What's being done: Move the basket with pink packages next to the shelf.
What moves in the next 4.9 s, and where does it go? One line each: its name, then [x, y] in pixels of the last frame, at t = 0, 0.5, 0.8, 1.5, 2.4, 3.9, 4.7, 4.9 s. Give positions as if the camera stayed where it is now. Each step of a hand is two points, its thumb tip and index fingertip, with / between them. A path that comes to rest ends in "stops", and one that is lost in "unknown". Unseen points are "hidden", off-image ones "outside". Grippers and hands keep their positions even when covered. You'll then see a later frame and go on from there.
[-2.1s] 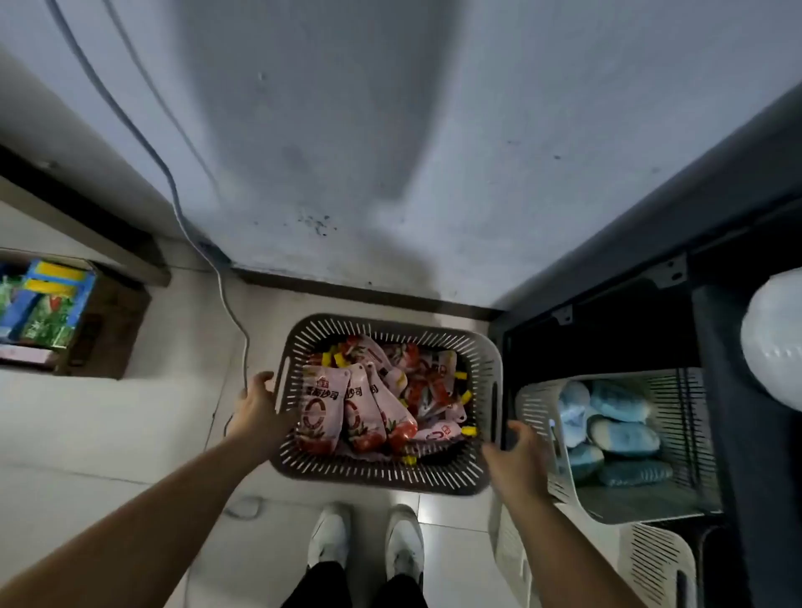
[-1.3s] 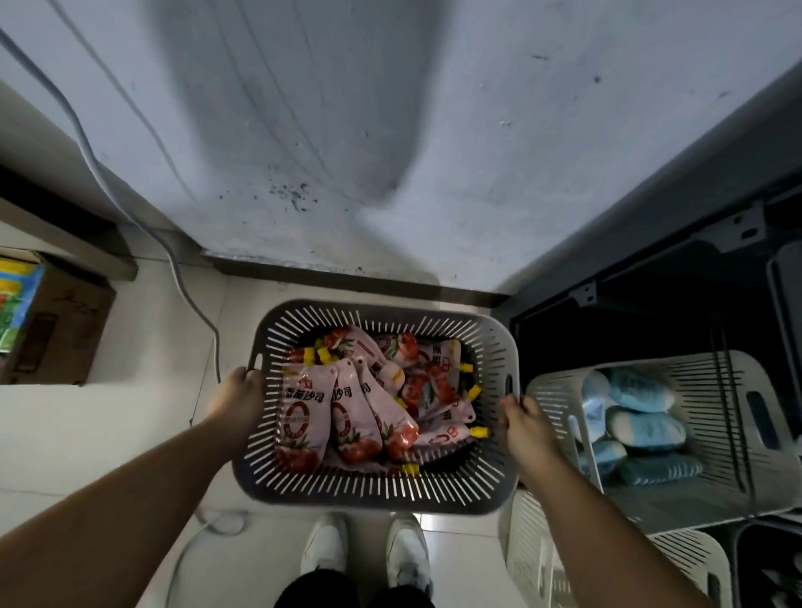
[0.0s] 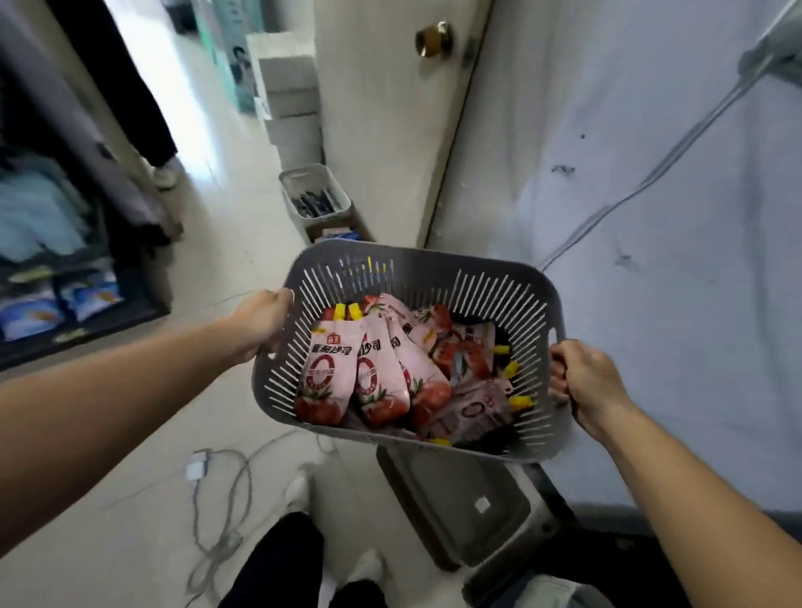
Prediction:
gray slotted plastic basket: [411, 353] [81, 313] outside outside outside outside outside outside
pink ketchup pouch with yellow cap: [327, 370] [2, 381] outside outside outside outside outside outside
pink ketchup pouch with yellow cap: [380, 371] [57, 345] outside outside outside outside outside outside
pink ketchup pouch with yellow cap: [420, 369] [100, 324] outside outside outside outside outside outside
left hand: [284, 294]/[289, 317] outside outside outside outside unknown
right hand: [555, 354]/[559, 360] [234, 228]/[224, 239] [33, 195]/[20, 204] outside outside outside outside outside

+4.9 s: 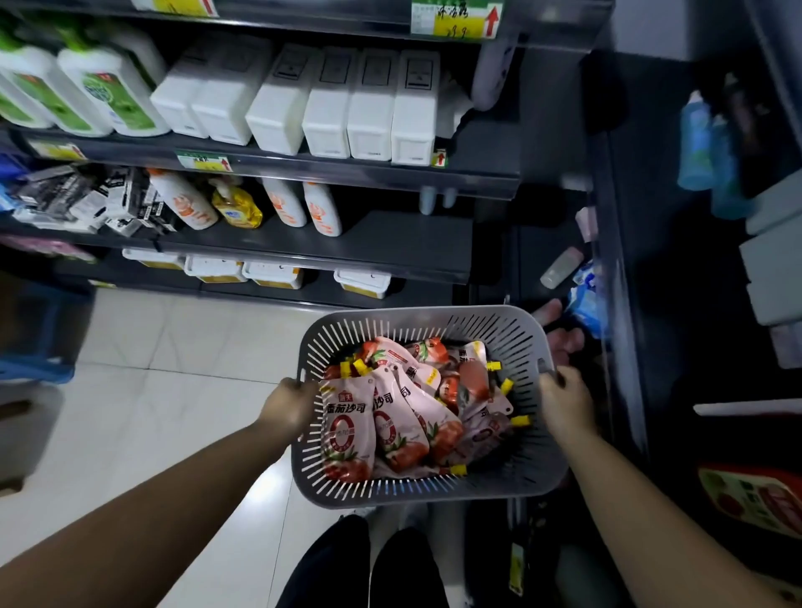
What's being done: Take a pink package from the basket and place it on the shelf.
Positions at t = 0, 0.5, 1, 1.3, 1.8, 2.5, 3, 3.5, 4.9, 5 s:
pink ketchup pouch with yellow cap: [347, 429] [355, 421] [366, 421] [367, 426] [366, 428] [380, 411] [398, 384] [617, 374] hidden hidden
pink ketchup pouch with yellow cap: [397, 421] [397, 405] [406, 414] [408, 430] [419, 421] [448, 410] [465, 412] [733, 508] hidden hidden
left hand: [317, 384]/[306, 392] [340, 419]/[329, 389] [381, 429]/[347, 402] [385, 440]/[364, 413] [373, 418]/[359, 401] [383, 435]/[357, 384] [404, 395]/[410, 369] [638, 423]/[621, 348] unknown
right hand: [542, 378]/[540, 381] [383, 419]/[404, 402] [394, 428]/[394, 426] [413, 431]/[422, 413] [428, 419]/[424, 418] [429, 430]/[449, 409] [453, 419]/[463, 400] [699, 509]/[729, 475] unknown

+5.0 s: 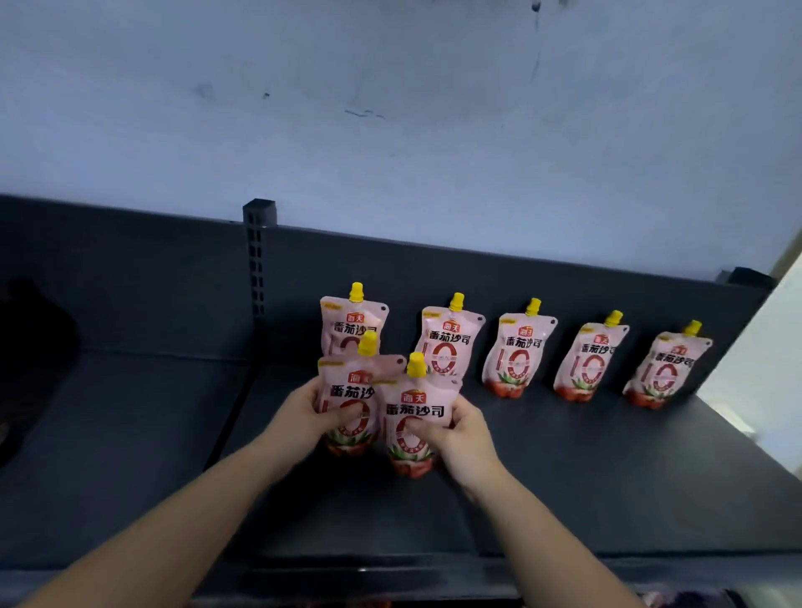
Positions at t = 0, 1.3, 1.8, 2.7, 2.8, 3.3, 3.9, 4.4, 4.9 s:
pink ketchup pouch with yellow cap: [352, 404] [348, 367] stops
pink ketchup pouch with yellow cap: [416, 422] [451, 375] stops
left hand: [360, 410]/[358, 384] [351, 401]/[337, 366] [325, 412]/[298, 383] outside outside unknown
right hand: [409, 427]/[414, 399] [445, 410]/[450, 378] [479, 440]/[490, 403] outside outside outside outside outside outside

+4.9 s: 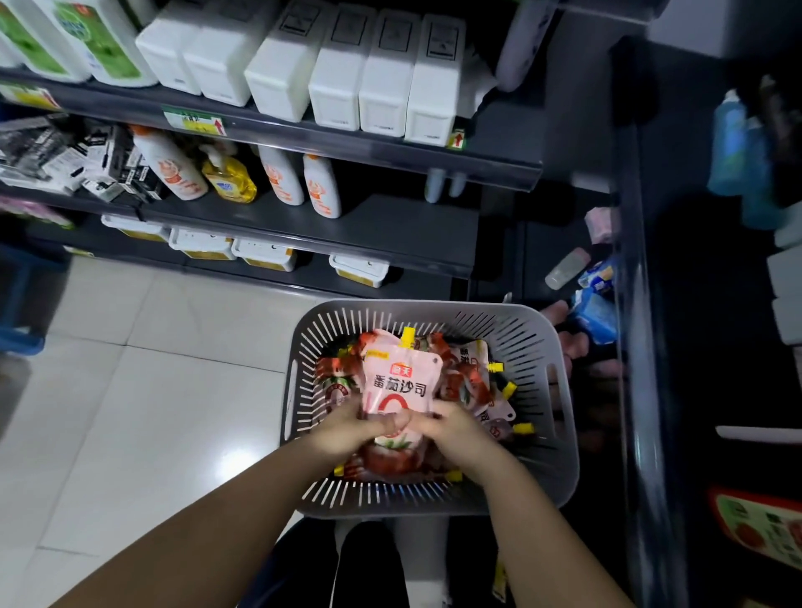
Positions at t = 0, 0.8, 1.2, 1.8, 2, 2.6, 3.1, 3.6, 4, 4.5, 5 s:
pink ketchup pouch with yellow cap: [396, 406] [362, 394] [367, 405] [368, 412] [364, 408] [469, 363] outside hidden hidden hidden hidden
pink ketchup pouch with yellow cap: [419, 384] [455, 428] [453, 426] [429, 418] [435, 423] [567, 460] hidden hidden hidden hidden hidden
left hand: [414, 426]/[396, 405] [372, 408]/[367, 388] [374, 416]/[368, 400] [377, 422]/[368, 403] [375, 401]/[369, 397] [494, 411]/[482, 360] unknown
right hand: [398, 415]/[395, 417] [460, 385]/[466, 389] [444, 443]/[490, 404] [424, 437]/[461, 378] [429, 440]/[449, 397] [560, 467]/[551, 418] unknown

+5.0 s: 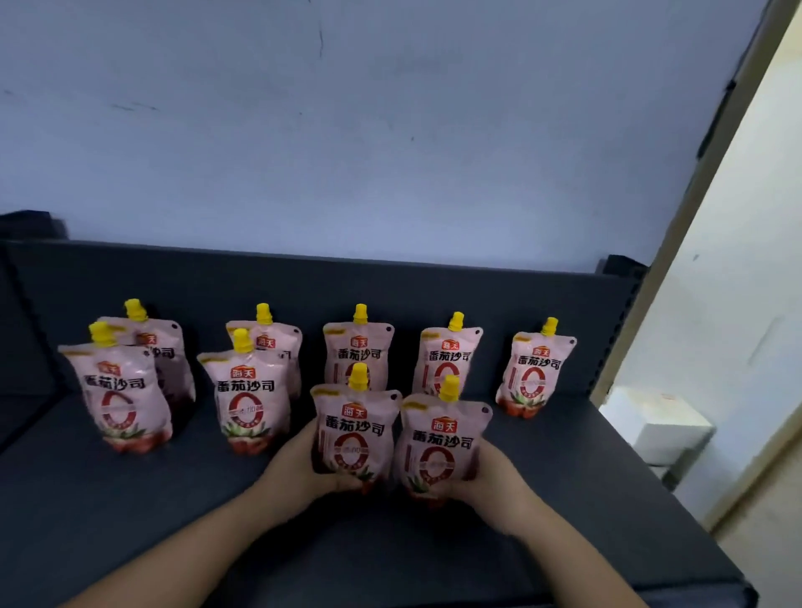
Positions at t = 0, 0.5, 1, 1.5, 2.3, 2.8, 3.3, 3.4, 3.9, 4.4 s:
pink ketchup pouch with yellow cap: [355, 436] [358, 396] [356, 392] [355, 391] [355, 391] hidden hidden hidden hidden hidden
pink ketchup pouch with yellow cap: [439, 445] [449, 396] [449, 392] [450, 392] hidden hidden hidden hidden hidden hidden
left hand: [359, 489]/[349, 422] [366, 441]/[346, 402] [365, 439]/[336, 400] [355, 486]/[311, 422] outside unknown
right hand: [429, 491]/[432, 444] [443, 433]/[453, 392] [452, 436]/[466, 402] [449, 488]/[465, 445] outside unknown

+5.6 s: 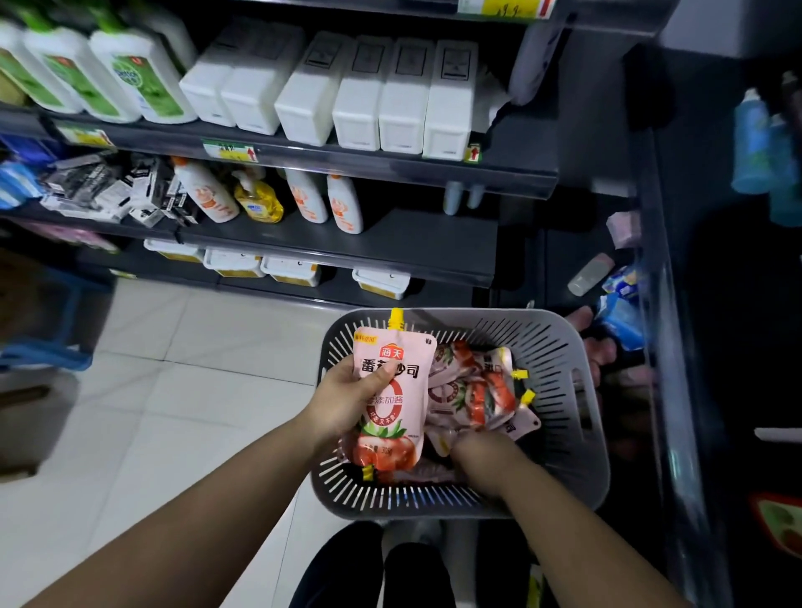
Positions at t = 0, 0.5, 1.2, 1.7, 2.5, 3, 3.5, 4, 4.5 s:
pink ketchup pouch with yellow cap: [388, 399] [383, 409] [379, 405] [379, 400] [397, 378] [491, 389] outside hidden hidden
pink ketchup pouch with yellow cap: hidden [479, 393] [445, 364] [471, 367] [499, 393] [621, 445] hidden hidden hidden
left hand: [394, 365]/[398, 367] [389, 376]/[392, 381] [382, 370]/[387, 377] [383, 363]/[389, 371] [409, 348]/[411, 353] [503, 431]/[506, 361] outside unknown
right hand: [463, 459]/[454, 444] [521, 398]/[516, 392] [436, 371]/[443, 380] [489, 376]/[483, 371] [482, 400]/[495, 386] [605, 461]/[613, 423] unknown

